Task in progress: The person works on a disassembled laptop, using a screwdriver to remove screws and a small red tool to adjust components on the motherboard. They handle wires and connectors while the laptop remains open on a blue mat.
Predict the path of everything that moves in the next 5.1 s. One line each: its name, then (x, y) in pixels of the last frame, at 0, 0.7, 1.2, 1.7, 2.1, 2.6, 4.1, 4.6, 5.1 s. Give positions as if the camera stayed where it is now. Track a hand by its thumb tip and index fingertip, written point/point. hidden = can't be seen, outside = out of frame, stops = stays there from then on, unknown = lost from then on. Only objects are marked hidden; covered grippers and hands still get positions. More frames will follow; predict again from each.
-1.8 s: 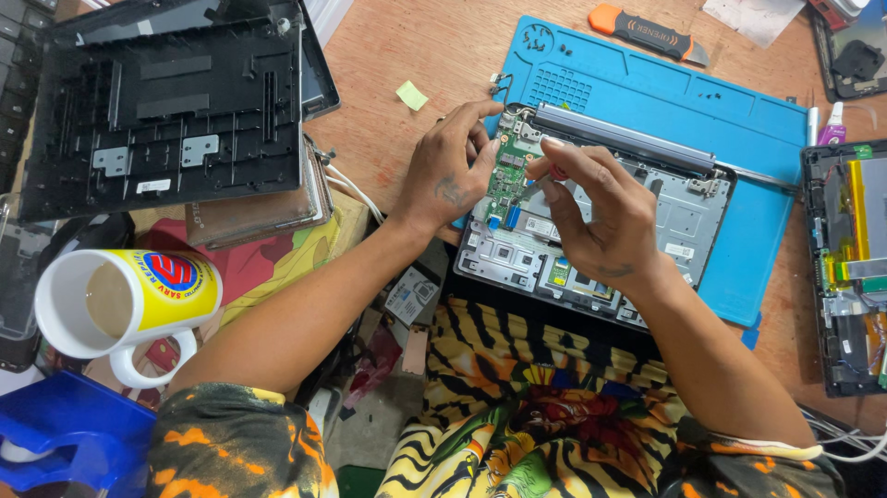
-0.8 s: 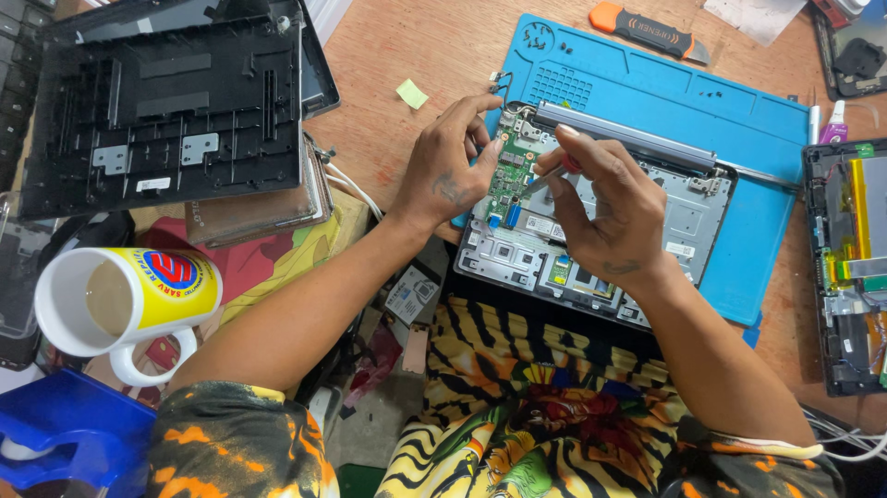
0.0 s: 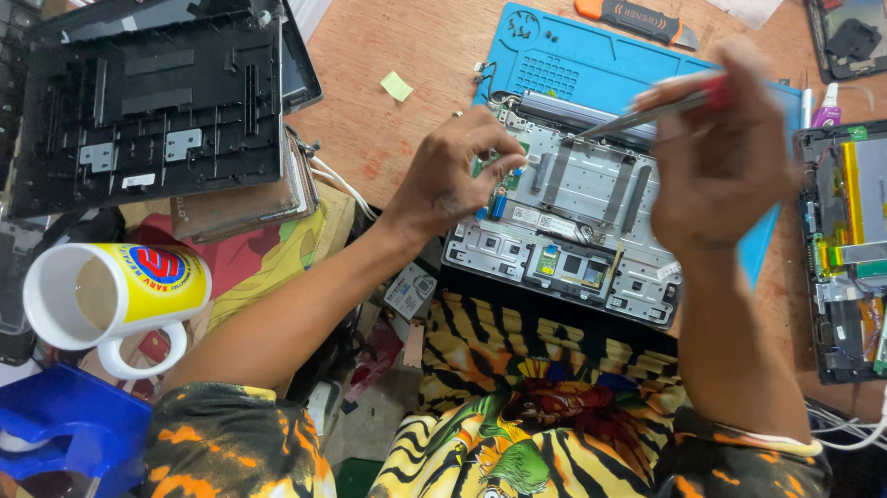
small silver precision screwdriver with red cap: (654, 113) (841, 118) (833, 122) (743, 159) (697, 168) (651, 184) (610, 177) (604, 178) (599, 173)
left hand: (522, 161)/(516, 165) (567, 26)/(569, 20) (535, 5)/outside (464, 133)/(462, 124) (474, 172)/(475, 159) (485, 185)/(475, 157) (472, 172)/(475, 163) (475, 159)/(468, 143) (485, 110)/(477, 122)
right hand: (668, 113)/(724, 60) (858, 128)/outside (835, 128)/outside (759, 130)/(805, 73) (703, 138)/(744, 86) (654, 159)/(686, 109) (616, 175)/(613, 132) (590, 182)/(598, 135) (585, 180)/(591, 139)

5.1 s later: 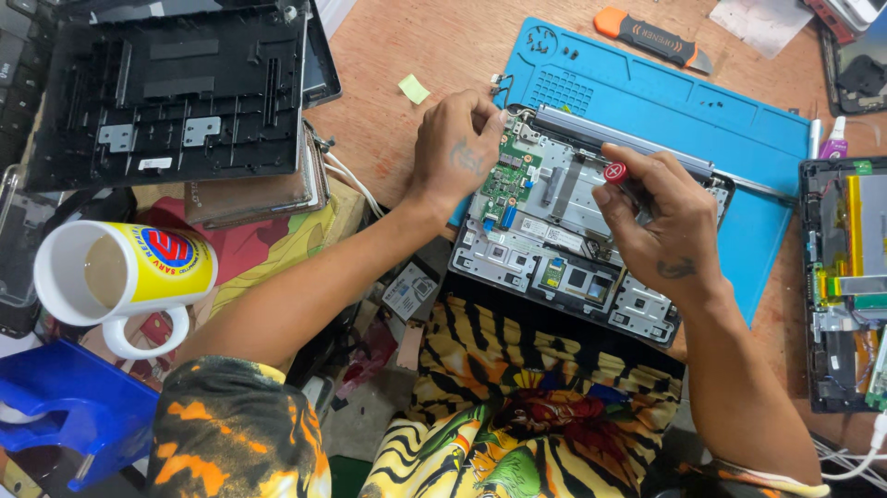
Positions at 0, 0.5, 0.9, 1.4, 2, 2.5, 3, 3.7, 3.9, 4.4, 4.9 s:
small silver precision screwdriver with red cap: (613, 183) (660, 160) (623, 92) (546, 107) (545, 105) (532, 103) stops
left hand: (504, 113)/(494, 124) (500, 115)/(489, 125) (495, 118)/(487, 122) (494, 118)/(486, 125) (495, 120)/(486, 124) (495, 121)/(486, 123) (495, 120)/(488, 123) (506, 133)/(507, 109) (529, 135)/(538, 84) (507, 124)/(540, 90) (518, 118)/(534, 91)
right hand: (598, 188)/(608, 148) (643, 149)/(646, 150) (595, 96)/(608, 87) (536, 109)/(552, 60) (526, 105)/(544, 56) (511, 115)/(532, 50) (515, 112)/(528, 53) (519, 109)/(526, 59) (520, 111)/(526, 61) (518, 111)/(524, 65) (518, 112)/(522, 69)

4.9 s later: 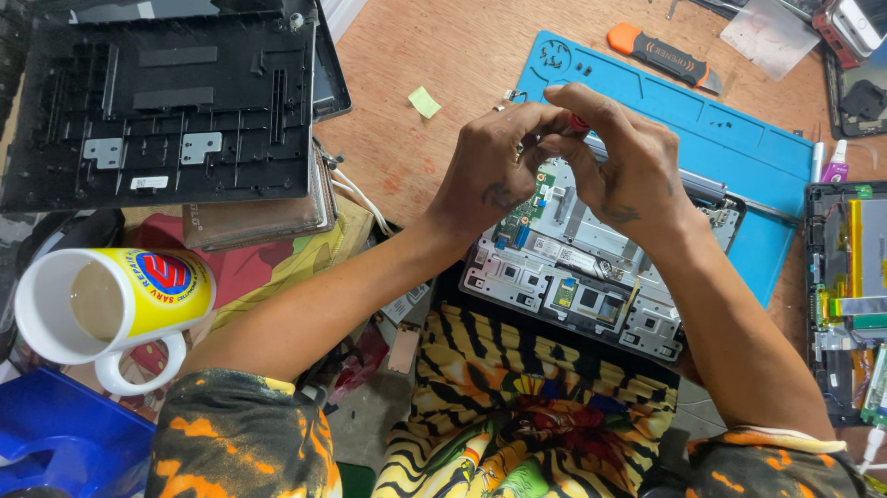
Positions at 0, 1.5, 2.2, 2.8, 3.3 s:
left hand: (546, 140)/(564, 115) (563, 131)/(578, 137) (566, 125)/(576, 127) (556, 128)/(578, 122) (556, 133)/(579, 110)
right hand: (548, 135)/(561, 95) (549, 133)/(573, 80) (554, 123)/(563, 85) stops

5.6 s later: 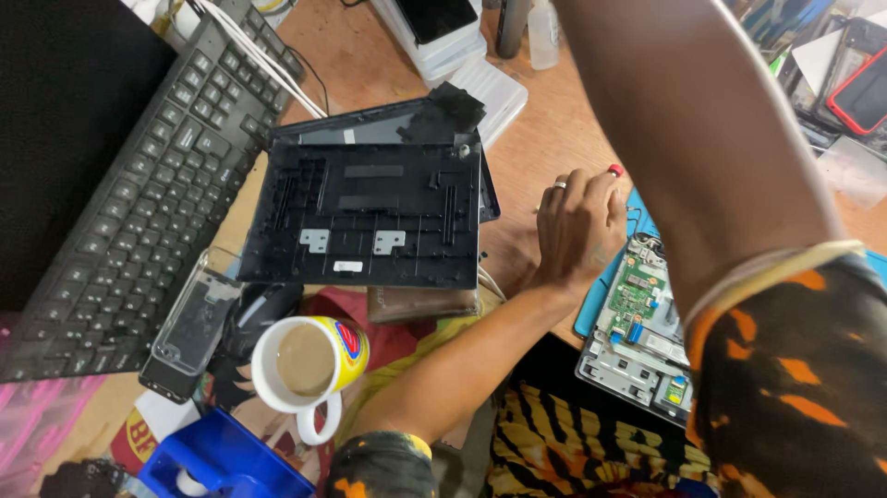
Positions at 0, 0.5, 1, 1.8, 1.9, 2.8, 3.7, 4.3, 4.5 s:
small silver precision screwdriver with red cap: (604, 183) (607, 195) (612, 187) (590, 215) stops
long screwdriver with translucent red handle: hidden hidden hidden (802, 300) (801, 299) (768, 339) (766, 285) (756, 287) (756, 290)
left hand: (614, 192)/(612, 181) (611, 191)/(612, 180) (629, 219)/(641, 208) (618, 270)/(628, 264) (618, 271)/(626, 267) (620, 270)/(625, 269) (625, 266)/(628, 260) (623, 265)/(631, 254) (622, 263)/(631, 253)

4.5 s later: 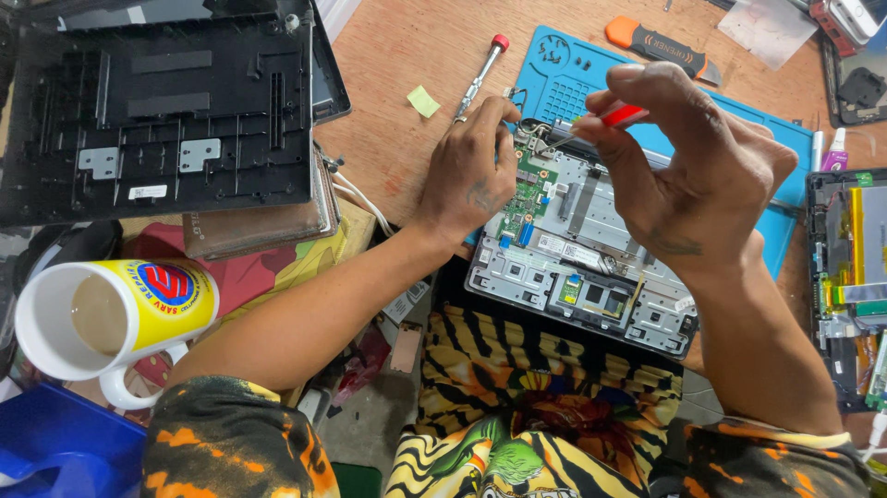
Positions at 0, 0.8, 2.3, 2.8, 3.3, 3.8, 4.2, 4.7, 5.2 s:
long screwdriver with translucent red handle: (604, 122) (619, 120) (609, 128) (588, 140) (648, 97) (659, 119) (663, 107) (597, 93) (600, 77)
left hand: (504, 132)/(512, 118) (500, 137)/(506, 117) (508, 146)/(511, 124) (507, 147)/(511, 123) (507, 141)/(515, 127) (510, 134)/(520, 117) (536, 137)/(554, 109) (569, 142)/(550, 135) (555, 160)/(550, 141)
right hand: (589, 119)/(624, 87) (626, 95)/(648, 60) (724, 102)/(678, 108) (704, 125)/(650, 138) (643, 87)/(668, 52) (672, 113)/(691, 81) (688, 101)/(687, 65) (569, 127)/(593, 97) (586, 110)/(620, 74)

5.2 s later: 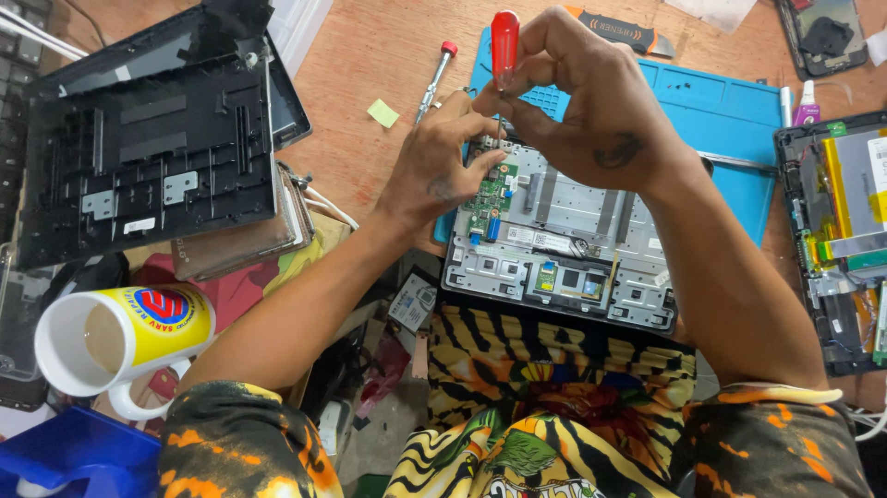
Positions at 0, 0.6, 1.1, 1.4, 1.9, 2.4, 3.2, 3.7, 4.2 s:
long screwdriver with translucent red handle: (503, 76) (498, 91) (500, 81) (501, 82) (675, 29) (700, 32) (545, 73) (527, 76) (526, 73)
left hand: (501, 156)/(493, 139) (503, 151)/(494, 143) (504, 151)/(498, 143) (505, 150)/(494, 145) (513, 134)/(502, 134) (565, 59)/(564, 57) (469, 92)/(480, 82) (461, 117)/(491, 103) (461, 120)/(489, 102)
right hand: (499, 107)/(519, 70) (486, 123)/(507, 85) (489, 116)/(502, 90) (505, 108)/(505, 89) (713, 60)/(730, 40) (767, 57)/(781, 45) (537, 91)/(553, 58) (523, 93)/(537, 63) (521, 97)/(541, 69)

